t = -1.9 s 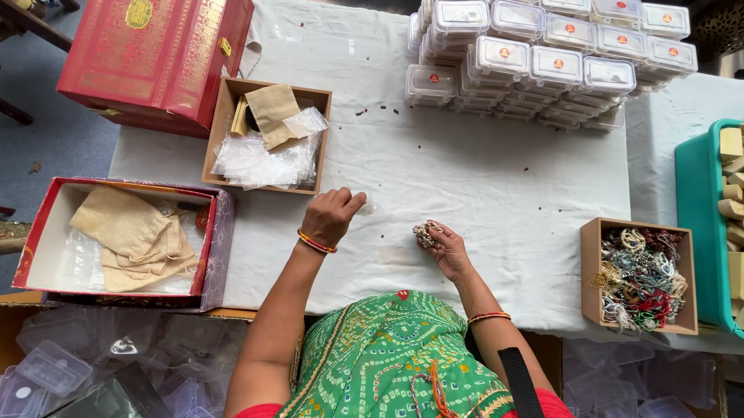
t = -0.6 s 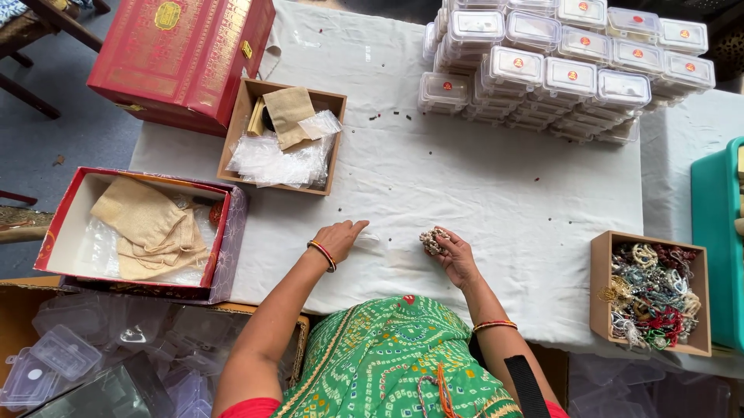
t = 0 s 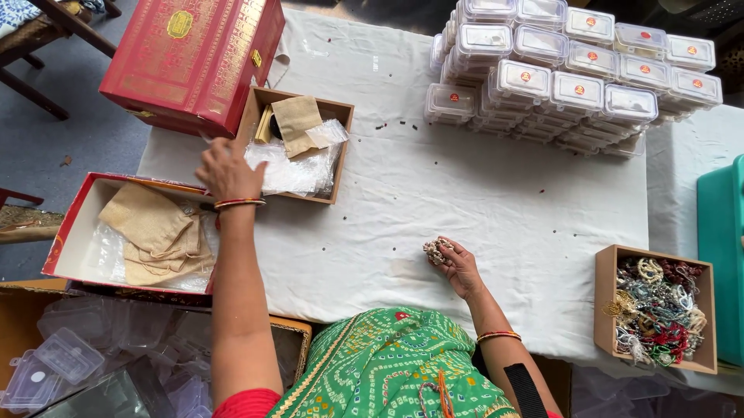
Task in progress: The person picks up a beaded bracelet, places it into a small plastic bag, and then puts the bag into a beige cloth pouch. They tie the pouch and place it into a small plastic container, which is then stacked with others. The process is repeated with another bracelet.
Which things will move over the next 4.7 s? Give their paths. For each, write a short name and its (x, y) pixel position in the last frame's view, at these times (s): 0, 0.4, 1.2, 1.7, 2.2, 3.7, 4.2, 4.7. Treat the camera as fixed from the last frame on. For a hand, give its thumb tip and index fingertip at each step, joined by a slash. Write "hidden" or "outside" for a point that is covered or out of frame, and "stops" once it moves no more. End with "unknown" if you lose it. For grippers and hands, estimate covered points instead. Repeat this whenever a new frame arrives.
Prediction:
beaded bracelet: (435, 251) (435, 252) (434, 251) (420, 249) (425, 240) (408, 271) (418, 239) (407, 236)
small clear plastic bag: (327, 134) (327, 134) (325, 136) (393, 253) (390, 248) (373, 225) (380, 224) (389, 236)
translucent plastic bag: (293, 199) (234, 160) (240, 164) stops
left hand: (269, 168)/(238, 143) (319, 193)/(307, 177) (309, 139)/(317, 141) (381, 220)/(386, 218) (412, 275)/(406, 231) (384, 228)/(377, 222) (386, 239)/(398, 233) (394, 243)/(408, 222)
right hand: (442, 246)/(437, 236) (442, 246)/(437, 236) (441, 247)/(437, 236) (424, 246)/(421, 234) (429, 237)/(429, 226) (406, 275)/(397, 261) (416, 248)/(418, 224) (405, 241)/(411, 225)

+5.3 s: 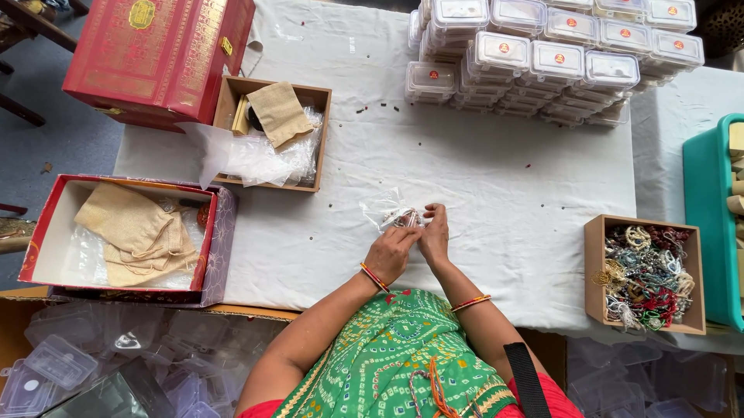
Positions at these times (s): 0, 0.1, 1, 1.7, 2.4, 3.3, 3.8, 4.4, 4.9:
beaded bracelet: (403, 219) (405, 224) (410, 220) (406, 209) (395, 212) (396, 225) (390, 236) (394, 226) (385, 220)
small clear plastic bag: (393, 216) (398, 223) (410, 219) (406, 203) (398, 210) (418, 219) (413, 224) (411, 220) (407, 221)
left hand: (404, 247)/(418, 233) (402, 255)/(415, 247) (407, 212)/(403, 206) (372, 221)/(382, 184) (379, 203)/(379, 202) (392, 195)/(410, 195) (383, 221)/(404, 196) (399, 226)/(408, 217) (390, 220)/(397, 200)
right hand: (409, 222)/(427, 210) (405, 223)/(419, 220) (423, 218)/(425, 204) (432, 189)/(437, 173) (416, 228)/(421, 213) (405, 237)/(392, 218) (406, 244)/(388, 218) (404, 231)/(403, 223) (409, 233)/(408, 226)

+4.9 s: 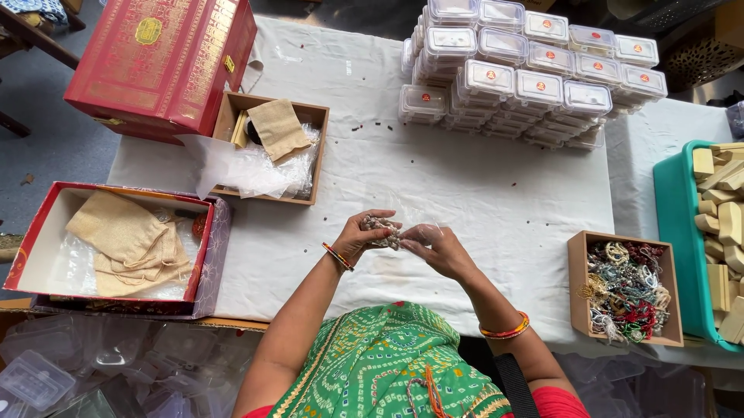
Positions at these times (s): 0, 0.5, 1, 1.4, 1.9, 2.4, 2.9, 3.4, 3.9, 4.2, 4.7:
beaded bracelet: (381, 232) (387, 232) (379, 235) (372, 228) (382, 234) (389, 237) (386, 230) (387, 220) (415, 217) stops
small clear plastic bag: (402, 233) (404, 232) (400, 236) (375, 228) (399, 231) (400, 234) (403, 227) (403, 214) (426, 207) stops
left hand: (387, 232)/(393, 213) (393, 237)/(397, 216) (387, 238)/(395, 216) (379, 223)/(381, 210) (385, 229)/(389, 220) (384, 224)/(392, 218) (385, 219)/(391, 205) (374, 210)/(380, 205) (392, 215)/(406, 211) (405, 234)/(405, 216) (402, 227)/(413, 207)
right hand: (405, 245)/(403, 238) (402, 242)/(396, 232) (399, 248)/(383, 225) (436, 218)/(456, 184) (413, 235)/(412, 227) (419, 229)/(415, 221) (424, 224)/(420, 215) (460, 224)/(449, 194) (416, 219)/(426, 205) (426, 205)/(418, 193) (427, 199)/(424, 199)

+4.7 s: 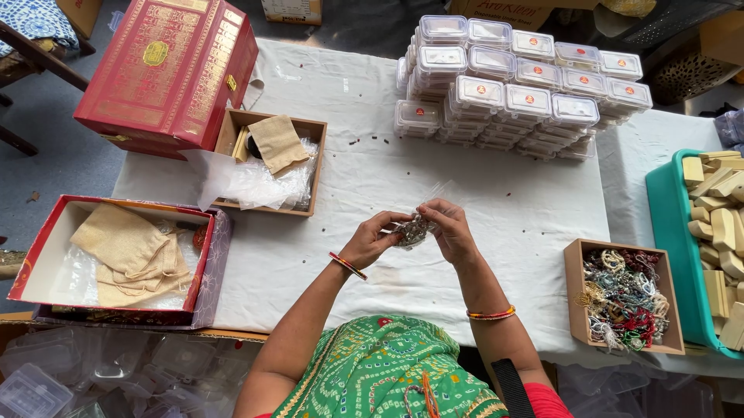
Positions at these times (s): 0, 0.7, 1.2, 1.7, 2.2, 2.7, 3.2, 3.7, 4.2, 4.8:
beaded bracelet: (412, 230) (408, 227) (410, 224) (405, 235) (394, 229) (387, 214) (379, 216) (374, 227) (401, 245) (408, 205)
small clear plastic bag: (421, 222) (420, 219) (414, 221) (410, 227) (394, 226) (387, 214) (379, 216) (374, 227) (401, 245) (408, 205)
beige cloth pouch: (279, 143) (279, 143) (279, 143) (279, 143) (279, 143) (279, 143) (279, 143) (279, 143) (277, 134) (412, 187)
left hand: (399, 236)/(410, 217) (404, 238)/(412, 213) (405, 232)/(410, 209) (402, 231)/(410, 215) (393, 221)/(385, 207) (381, 221)/(377, 198) (373, 219)/(366, 206) (371, 219)/(364, 209) (289, 171)/(290, 161) (392, 202)/(393, 191)
right hand: (424, 209)/(421, 209) (424, 205)/(421, 192) (419, 204)/(416, 207) (415, 207)/(411, 205) (404, 225)/(395, 213) (391, 244)/(382, 221) (385, 244)/(377, 232) (385, 239)/(380, 228) (411, 248)/(415, 243) (415, 219)/(424, 212)

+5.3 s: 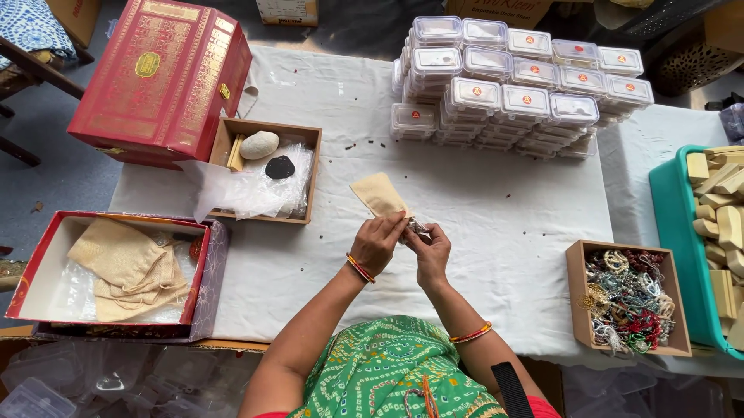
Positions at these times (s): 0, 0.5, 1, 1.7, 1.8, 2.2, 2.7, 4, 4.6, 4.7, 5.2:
beige cloth pouch: (381, 197) (394, 214) (382, 225) (395, 237) (392, 241) (389, 238) stops
left hand: (396, 231)/(404, 217) (396, 244)/(396, 238) (387, 225)/(387, 219) (396, 251)/(383, 230) (392, 255)/(384, 232) (389, 261)/(380, 237) (390, 258)/(382, 234) (380, 245)/(384, 243) (386, 230)/(380, 227) (387, 228)/(380, 226) (387, 231)/(365, 221)
right hand: (410, 229)/(415, 230) (413, 232)/(419, 230) (401, 239)/(413, 232) (400, 247)/(411, 246) (401, 258)/(406, 242) (398, 251)/(390, 237) (391, 247)/(387, 236) (404, 250)/(394, 247) (397, 232)/(403, 230) stops

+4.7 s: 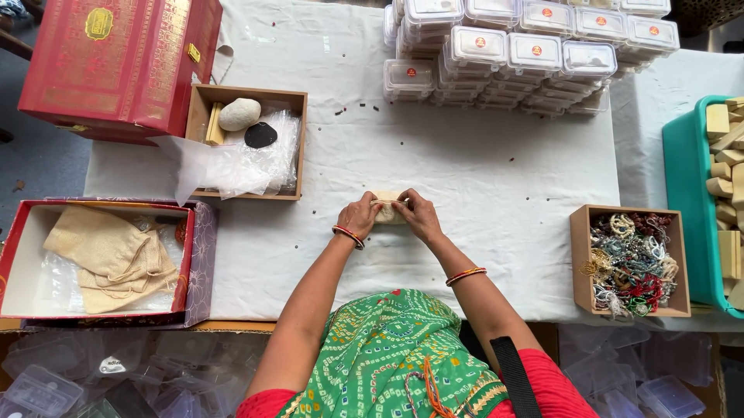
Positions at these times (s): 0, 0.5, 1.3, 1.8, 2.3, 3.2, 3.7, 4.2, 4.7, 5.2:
clear plastic container with red sticker: hidden hidden hidden hidden hidden (181, 382) (140, 401) stops
clear plastic container: hidden hidden outside outside outside outside outside (187, 396) (185, 388) (218, 390)
left hand: (383, 203)/(375, 201) (383, 206)/(359, 196) (327, 227)/(328, 215) (142, 404)/outside (249, 356)/(209, 350) (147, 396)/(153, 374) outside/(217, 393) (193, 394)/(169, 394) (182, 400)/(162, 377) (242, 360)/(237, 352)
right hand: (394, 204)/(400, 202) (394, 205)/(402, 205) (390, 218)/(385, 200) (399, 208)/(398, 195) (400, 209)/(401, 193) (399, 206)/(399, 193) (395, 203)/(394, 190) (398, 203)/(397, 189) (400, 204)/(400, 189) (402, 204)/(403, 190)

